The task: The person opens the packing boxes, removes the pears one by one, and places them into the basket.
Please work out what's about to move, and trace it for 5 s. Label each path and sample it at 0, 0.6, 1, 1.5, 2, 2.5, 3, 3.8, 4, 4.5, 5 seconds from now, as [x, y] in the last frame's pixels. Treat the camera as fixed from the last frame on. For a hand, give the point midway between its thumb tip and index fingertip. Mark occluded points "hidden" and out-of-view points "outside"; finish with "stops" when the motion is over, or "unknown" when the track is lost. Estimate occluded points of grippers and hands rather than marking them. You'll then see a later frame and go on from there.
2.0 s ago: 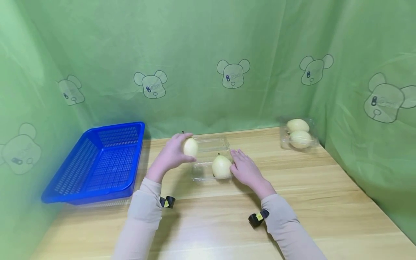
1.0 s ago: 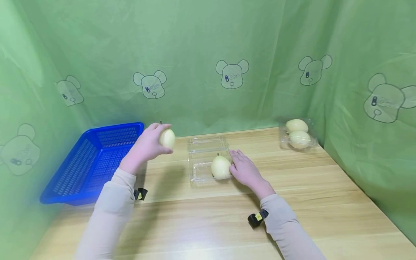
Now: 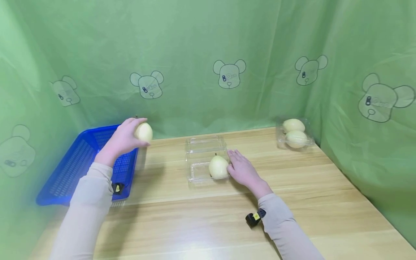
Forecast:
pale yellow pear: [143, 133] [133, 128] [128, 126] [124, 128] [122, 135] [122, 140] [126, 147] stops
left hand: [159, 132] [149, 126] [143, 122] [136, 122] [133, 130] [133, 137] [138, 143] [139, 148] [139, 146] [140, 144] [139, 130]

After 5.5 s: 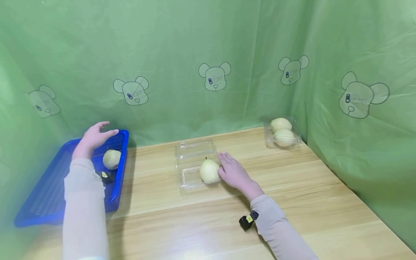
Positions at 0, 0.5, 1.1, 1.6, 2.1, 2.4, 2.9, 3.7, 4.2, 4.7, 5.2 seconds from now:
left hand: [125, 125] [130, 123] [140, 133] [163, 136] [196, 145] [213, 156] [221, 163] [221, 165] [219, 167] stops

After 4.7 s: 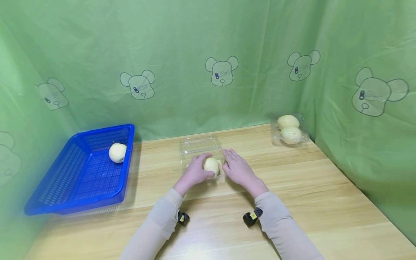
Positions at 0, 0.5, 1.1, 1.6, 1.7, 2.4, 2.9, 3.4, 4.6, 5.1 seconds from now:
pale yellow pear: [210, 168] [209, 167] [209, 165] [206, 160] [205, 159] [194, 149] [180, 143] [166, 137] [120, 134] [101, 130]
left hand: [223, 163] [223, 164] [222, 161] [219, 156] [218, 155] [207, 146] [194, 139] [178, 134] [132, 129] [113, 124]

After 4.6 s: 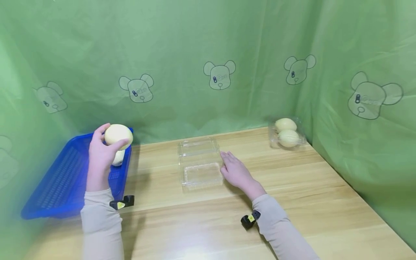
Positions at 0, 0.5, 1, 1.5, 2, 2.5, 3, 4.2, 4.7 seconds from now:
pale yellow pear: [118, 136] [99, 133] [95, 128] [92, 128] [91, 129] [92, 134] [91, 143] [98, 157] [99, 159]
left hand: [130, 132] [111, 127] [107, 122] [104, 122] [104, 123] [104, 127] [102, 138] [111, 152] [113, 155]

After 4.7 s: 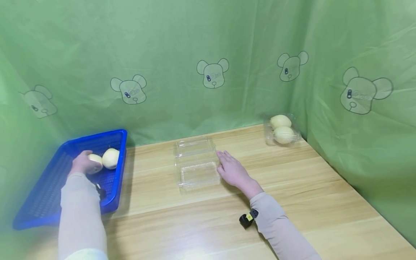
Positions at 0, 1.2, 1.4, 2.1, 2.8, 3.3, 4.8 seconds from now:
left hand: [108, 158] [102, 156] [101, 155] [94, 150] [88, 145] [83, 138] [132, 129]

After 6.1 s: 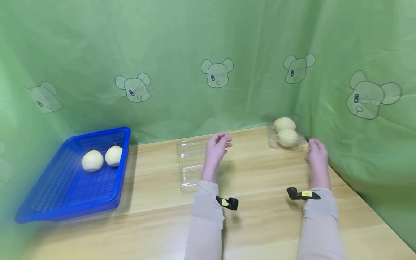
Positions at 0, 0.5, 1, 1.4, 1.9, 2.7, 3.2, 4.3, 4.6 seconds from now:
open clear plastic clamshell box: [199, 164] [199, 164] [199, 164] [199, 164] [199, 164] [199, 164] [199, 164] [194, 162] [185, 161]
closed clear plastic box with two pears: [286, 132] [286, 132] [282, 133] [276, 135] [271, 138] [269, 139] [268, 139] [255, 149] [253, 150]
left hand: [239, 135] [257, 143] [261, 147] [260, 148] [259, 146] [261, 143] [258, 143] [238, 152] [225, 149]
right hand: [321, 139] [318, 138] [306, 139] [294, 143] [283, 147] [294, 143] [296, 143] [288, 142] [282, 142]

